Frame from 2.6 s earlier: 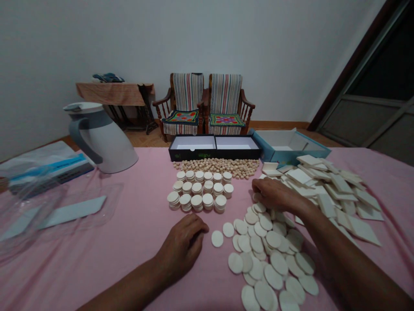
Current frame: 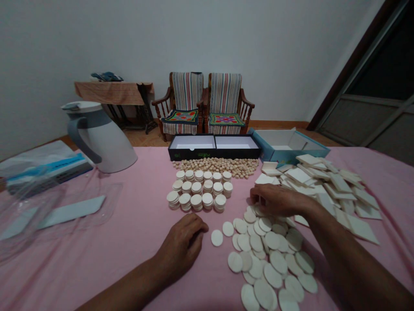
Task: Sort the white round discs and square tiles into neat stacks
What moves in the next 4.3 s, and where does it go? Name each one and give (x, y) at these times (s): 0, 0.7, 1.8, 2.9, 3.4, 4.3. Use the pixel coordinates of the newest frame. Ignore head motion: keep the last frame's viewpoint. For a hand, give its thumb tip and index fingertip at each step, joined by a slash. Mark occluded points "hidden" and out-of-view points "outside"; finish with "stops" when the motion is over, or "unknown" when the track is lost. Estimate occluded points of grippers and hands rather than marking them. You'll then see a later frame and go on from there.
white round disc: (254, 207) (246, 214) (230, 206) (230, 206) hidden hidden
white round disc: hidden hidden (239, 226) (238, 223) (232, 206) (230, 204)
right hand: (265, 207)/(256, 205) (252, 218)/(243, 216) (253, 232)/(239, 225) (245, 228)/(238, 223) (236, 211)/(235, 207) (242, 222)/(235, 223)

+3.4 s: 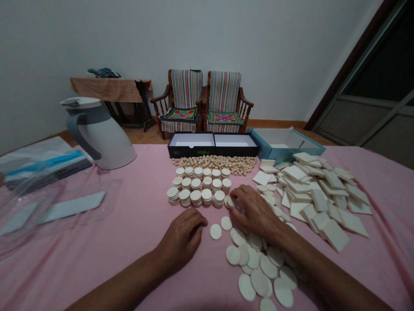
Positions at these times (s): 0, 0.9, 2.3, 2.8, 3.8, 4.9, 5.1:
white round disc: (215, 232) (215, 232) (215, 232) (232, 203) (230, 198) hidden hidden
right hand: (234, 207)/(234, 203) (241, 216)/(233, 217) (225, 239)/(217, 237) (240, 211)/(230, 201) (252, 242)/(233, 238) (242, 203)/(233, 194) (244, 203)/(235, 195)

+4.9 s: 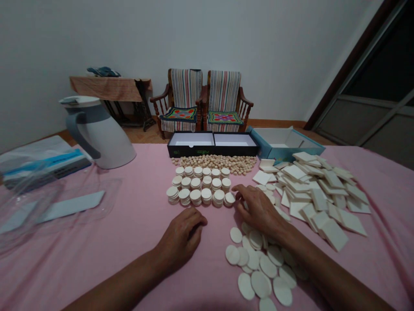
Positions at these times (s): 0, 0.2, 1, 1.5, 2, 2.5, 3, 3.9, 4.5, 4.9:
white round disc: (236, 234) (236, 234) (236, 234) (235, 234) (231, 199) (229, 197) (229, 197) hidden hidden hidden
white round disc: (232, 254) (232, 254) (232, 254) (232, 254) (232, 254) (232, 254) (228, 247) (230, 195) stops
white round disc: (242, 257) (242, 257) (242, 257) (242, 257) (242, 257) (242, 257) (242, 257) (242, 257) (242, 257) (218, 239)
left hand: (198, 227)/(207, 227) (199, 227)/(207, 227) (199, 227)/(207, 228) (199, 227)/(207, 227) (198, 226)/(207, 227) (199, 227)/(207, 227) (199, 227)/(207, 228) (198, 227)/(207, 228) (198, 227)/(207, 227) (190, 230)/(199, 231)
right hand: (241, 203)/(233, 193) (244, 202)/(235, 195) (242, 204)/(237, 204) (245, 244)/(233, 234) (238, 206)/(232, 199) (236, 210)/(233, 211) (242, 254)/(225, 243) (255, 193)/(251, 190) (261, 207)/(255, 201) (220, 238)/(215, 230)

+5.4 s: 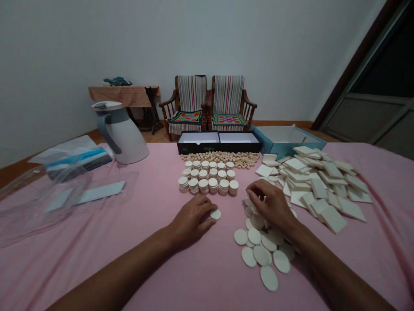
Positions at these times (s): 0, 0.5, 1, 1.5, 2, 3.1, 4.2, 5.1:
white round disc: (215, 213) (195, 214) (181, 204) (182, 203) (182, 202) hidden hidden hidden
white round disc: (241, 237) (241, 237) (241, 237) (241, 237) (239, 237) (195, 211) (183, 199) (182, 198)
left hand: (214, 220)/(220, 211) (189, 214)/(193, 208) (179, 210)/(184, 204) (177, 204)/(175, 203) (181, 207)/(181, 202) (194, 219)/(198, 213) (191, 204)/(192, 197) (246, 206)/(243, 211)
right hand: (251, 193)/(250, 196) (253, 193)/(251, 195) (253, 195)/(250, 196) (246, 210)/(243, 210) (244, 239)/(235, 239) (255, 195)/(251, 195) (257, 194)/(253, 195) (263, 187)/(259, 186)

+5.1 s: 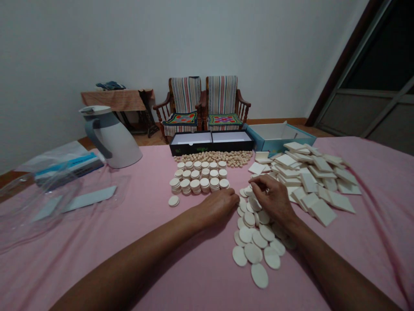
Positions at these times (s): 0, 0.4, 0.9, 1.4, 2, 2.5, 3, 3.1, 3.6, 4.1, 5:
white round disc: (243, 204) (245, 201) (186, 200) (175, 200) (174, 200) (174, 200) (174, 200) (174, 200) hidden hidden hidden
white round disc: hidden hidden hidden hidden hidden (228, 209) (227, 206) (226, 206) (173, 200) stops
white round disc: hidden hidden hidden hidden hidden hidden hidden hidden (219, 208) (219, 208) (194, 204)
left hand: (238, 205)/(236, 209) (240, 206)/(245, 207) (187, 206)/(189, 197) (177, 205)/(175, 197) (196, 223)/(198, 225) (195, 219)/(197, 221) (165, 197)/(169, 193) (164, 197)/(168, 192) (158, 199)/(160, 190) (160, 199)/(162, 191) (161, 197)/(162, 191)
right hand: (254, 184)/(250, 184) (255, 185)/(250, 185) (253, 187)/(249, 186) (254, 185)/(251, 184) (245, 197)/(243, 192) (239, 202)/(228, 197) (230, 211)/(226, 210) (229, 210)/(225, 208) (175, 206)/(171, 199) (217, 202)/(211, 201) (197, 211)/(195, 202)

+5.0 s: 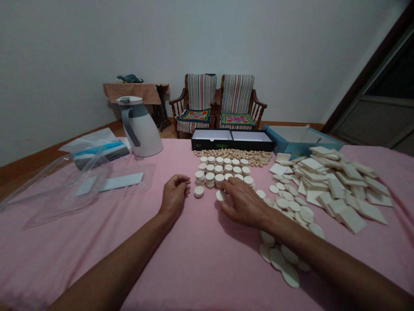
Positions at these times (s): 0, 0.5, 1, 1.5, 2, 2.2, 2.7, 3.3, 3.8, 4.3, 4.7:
white round disc: (221, 195) (197, 189) (198, 190) (198, 190) (198, 190) (199, 190) hidden hidden hidden hidden hidden
white round disc: (254, 217) (254, 217) (254, 217) (235, 208) (231, 209) (219, 197) (198, 188) stops
white round disc: hidden hidden hidden hidden hidden hidden (254, 201) (254, 201) (254, 201) (255, 200) (231, 194)
left hand: (188, 186)/(188, 181) (188, 185)/(188, 180) (189, 185)/(189, 180) (189, 186)/(189, 181) (196, 199)/(199, 188) (201, 196)/(200, 192) (198, 198)/(200, 193) (198, 197)/(202, 192) (197, 198)/(201, 191) (187, 196)/(195, 191) (187, 193)/(195, 189)
right hand: (224, 201)/(222, 194) (199, 190)/(206, 185) (258, 210)/(251, 209) (239, 214)/(235, 208) (238, 211)/(232, 212) (223, 203)/(221, 196) (203, 191)/(206, 187) (207, 199)/(202, 197) (218, 195)/(215, 194) (255, 199)/(252, 200) (231, 198)/(226, 192)

